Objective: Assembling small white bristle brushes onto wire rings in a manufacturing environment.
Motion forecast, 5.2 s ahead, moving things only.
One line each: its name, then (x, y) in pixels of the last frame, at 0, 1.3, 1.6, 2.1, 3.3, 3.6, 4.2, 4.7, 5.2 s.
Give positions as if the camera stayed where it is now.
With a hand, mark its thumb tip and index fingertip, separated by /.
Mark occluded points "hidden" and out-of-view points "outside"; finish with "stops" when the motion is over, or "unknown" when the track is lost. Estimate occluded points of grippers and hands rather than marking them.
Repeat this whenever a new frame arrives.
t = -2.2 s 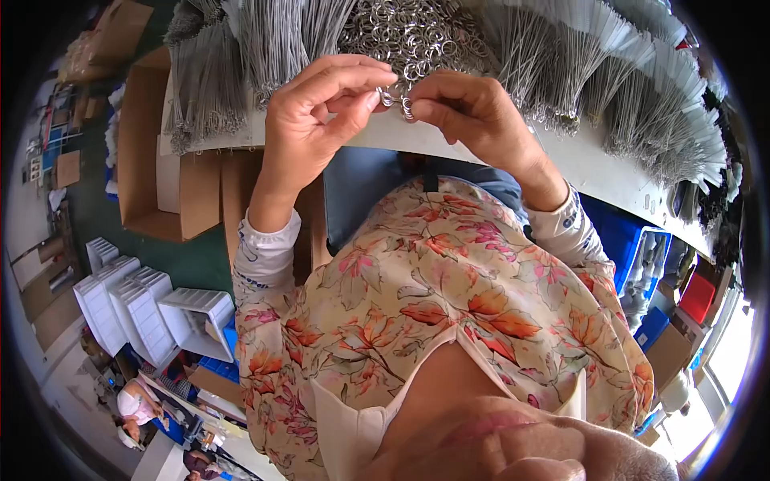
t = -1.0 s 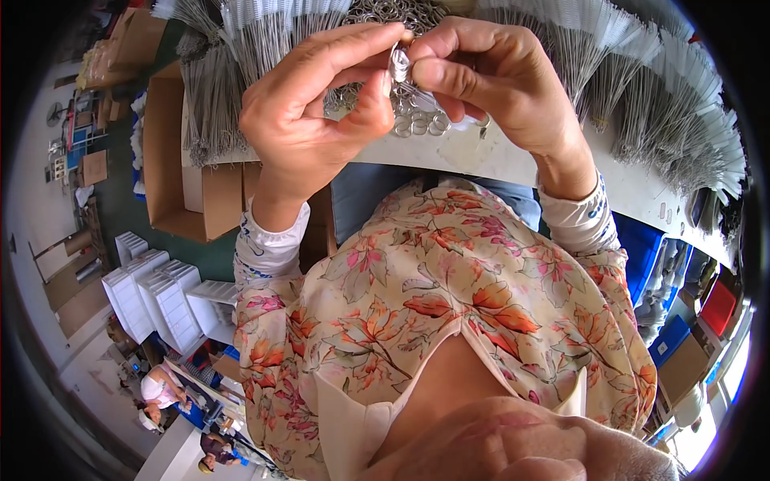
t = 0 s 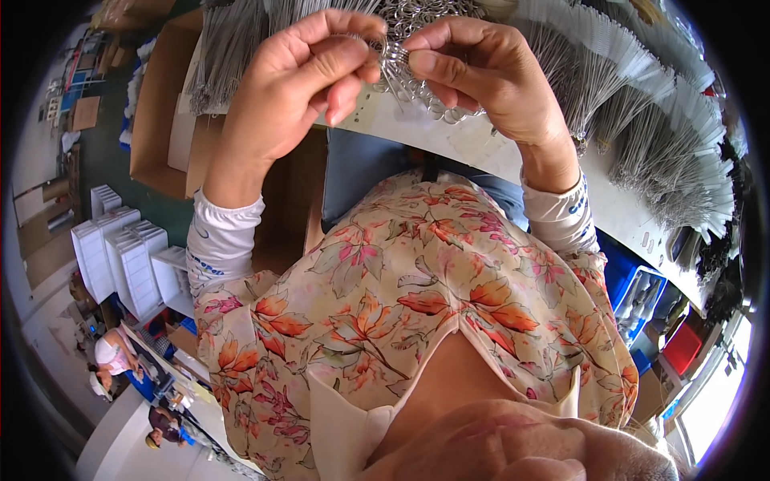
bunch of white bristle brushes: (395, 70) (272, 157) hidden hidden hidden hidden hidden hidden hidden
left hand: (345, 32)/(369, 37) (306, 150)/(307, 145) (155, 89)/(154, 81) outside unknown
right hand: (417, 58)/(402, 52) (403, 120)/(401, 117) (438, 77)/(430, 70) outside (642, 15)/(640, 17) (620, 22)/(624, 26) (618, 27)/(626, 34) (619, 19)/(631, 25) unknown

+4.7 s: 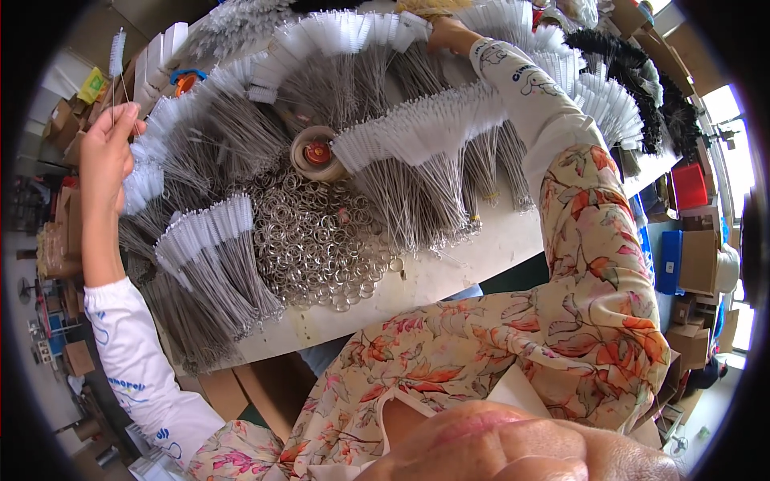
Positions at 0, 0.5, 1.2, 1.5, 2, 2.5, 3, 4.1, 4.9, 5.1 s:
bunch of white bristle brushes: (118, 82) (110, 120) (109, 296) (109, 272) (105, 318) (121, 334) (128, 342) (278, 235) (406, 300) (405, 318)
left hand: (134, 105)/(140, 107) (118, 156)/(133, 142) (126, 324)/(137, 312) (126, 305)/(137, 290) (128, 345)/(134, 329) (144, 354)/(151, 340) (153, 364)/(158, 351) (308, 249)/(297, 237) (395, 311)/(389, 295) (402, 327)/(398, 320)
right hand: (427, 47)/(440, 39) outside (534, 27)/(532, 31) (520, 30)/(503, 15) (520, 40)/(531, 41) (526, 33)/(537, 36) (521, 43)/(530, 43) (308, 264)/(293, 255) (419, 296)/(423, 296) (409, 323)/(415, 330)

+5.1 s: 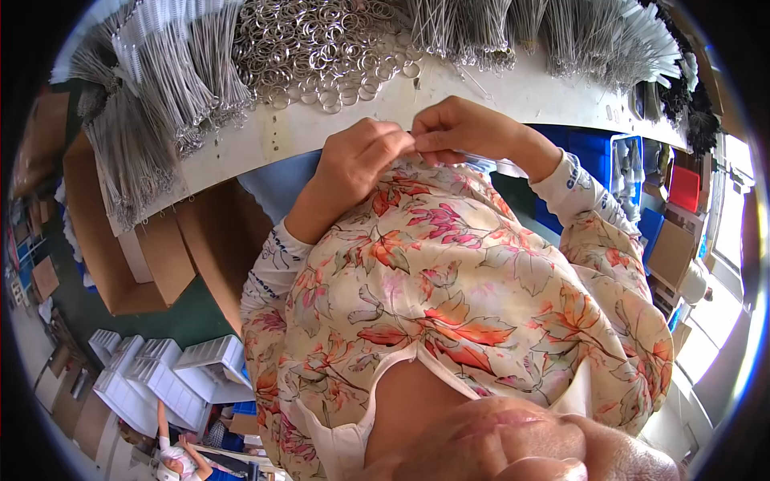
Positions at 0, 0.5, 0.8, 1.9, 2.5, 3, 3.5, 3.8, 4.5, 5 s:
bunch of white bristle brushes: (411, 142) (510, 130) (515, 113) (476, 64) (342, 90) (415, 110) (400, 95) stops
metal ring: hidden hidden (405, 71) (339, 82) (329, 82) (326, 109) (312, 127) stops
left hand: (409, 147)/(408, 131) (439, 116)/(443, 101) (401, 80)/(402, 70) (332, 87)/(335, 48) (310, 83)/(311, 39) (249, 68)/(250, 47) (207, 35)/(192, 45) (204, 13)/(193, 24) (120, 139)/(115, 146) (120, 149)/(117, 151)
right hand: (418, 145)/(423, 159) (468, 113)/(467, 120) (452, 99)/(455, 98) (363, 110)/(356, 95) (347, 77)/(339, 81) (349, 112)/(338, 107) outside outside outside (604, 11)/(607, 13)

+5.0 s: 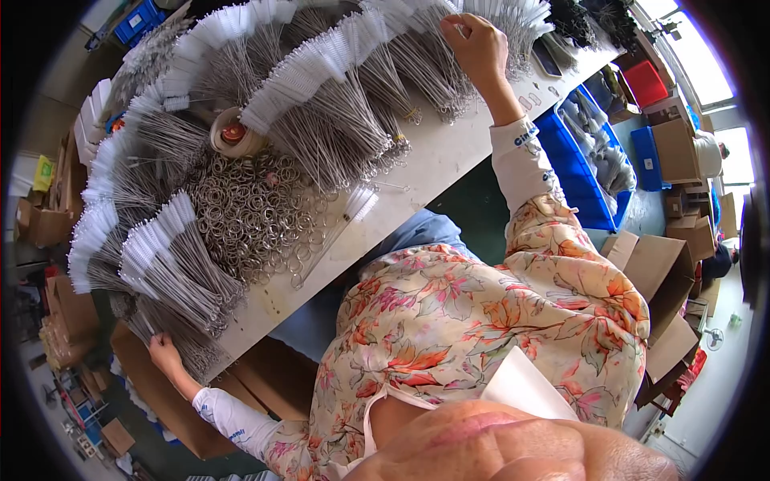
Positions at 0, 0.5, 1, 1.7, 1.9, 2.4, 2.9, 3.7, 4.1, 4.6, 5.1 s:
bunch of white bristle brushes: (340, 230) (340, 230) (340, 230) (340, 230) (340, 230) hidden hidden (345, 228) (313, 256) (261, 287) (243, 299)
metal ring: (297, 281) (297, 281) (297, 281) (297, 281) hidden hidden hidden (300, 278) (272, 298) (246, 294) (225, 291)
bunch of thin white brushes: (147, 325) (106, 344) (107, 366) (134, 372) (238, 263) (334, 255) (305, 264) (356, 233) (323, 256) (249, 277) (246, 288)
left hand: (164, 333)/(161, 335) (122, 340)/(121, 335) (124, 371)/(124, 358) (155, 372)/(164, 348) (264, 250)/(245, 224) (319, 215)/(306, 207) (326, 300)/(275, 235) (294, 279)/(293, 284) (266, 302)/(262, 290) (247, 298)/(221, 288) (217, 299)/(202, 274)
right hand: (444, 25)/(449, 22) outside (532, 18)/(534, 18) outside outside (299, 157)/(281, 179) (308, 260)/(305, 261) (328, 272)/(322, 269) (300, 284)/(294, 281) (255, 280)/(254, 281) (247, 284)/(243, 280)

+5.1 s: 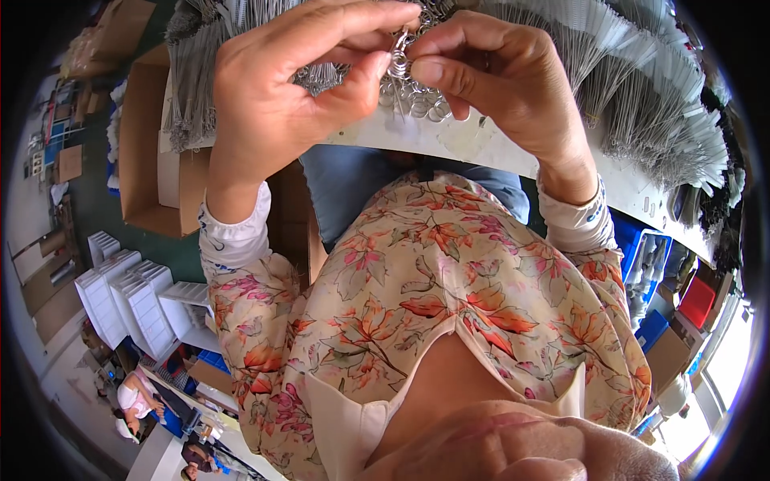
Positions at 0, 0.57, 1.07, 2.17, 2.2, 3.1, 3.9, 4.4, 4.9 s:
bunch of white bristle brushes: (391, 78) (373, 75) (401, 77) (320, 62) (309, 79) hidden hidden hidden hidden
metal ring: (401, 48) (395, 29) (387, 8) (296, 39) (286, 62) hidden hidden hidden hidden
bunch of thin white brushes: (407, 72) (402, 57) (429, 57) hidden hidden hidden hidden hidden hidden
left hand: (377, 46)/(407, 8) (371, 16)/(388, 16) outside/(374, 7) (281, 52)/(294, 25) (289, 80)/(291, 41) (184, 180)/(181, 178) outside outside outside
right hand: (417, 70)/(408, 64) (423, 44)/(407, 41) (436, 37)/(412, 32) (328, 6)/(306, 28) (324, 31)/(303, 48) (436, 59)/(425, 68) outside outside outside

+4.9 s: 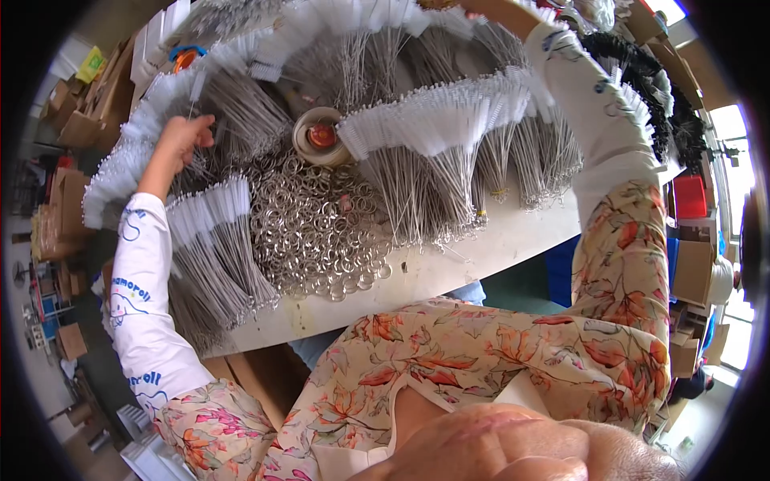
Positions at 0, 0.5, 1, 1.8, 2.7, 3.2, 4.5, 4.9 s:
bunch of white bristle brushes: (192, 106) (168, 83) (118, 68) (154, 301) (175, 297) (210, 283) (388, 312) (488, 235)
left hand: (212, 117)/(205, 133) (189, 90)/(188, 100) (141, 75)/(142, 70) (178, 310)/(174, 285) (186, 313)/(198, 295) (217, 288)/(235, 264) (385, 318)/(378, 307) (375, 261)/(379, 258)
right hand: (438, 7)/(439, 2) (451, 43)/(451, 40) (429, 18)/(439, 17) (434, 27)/(449, 27) (491, 33)/(503, 31) unknown

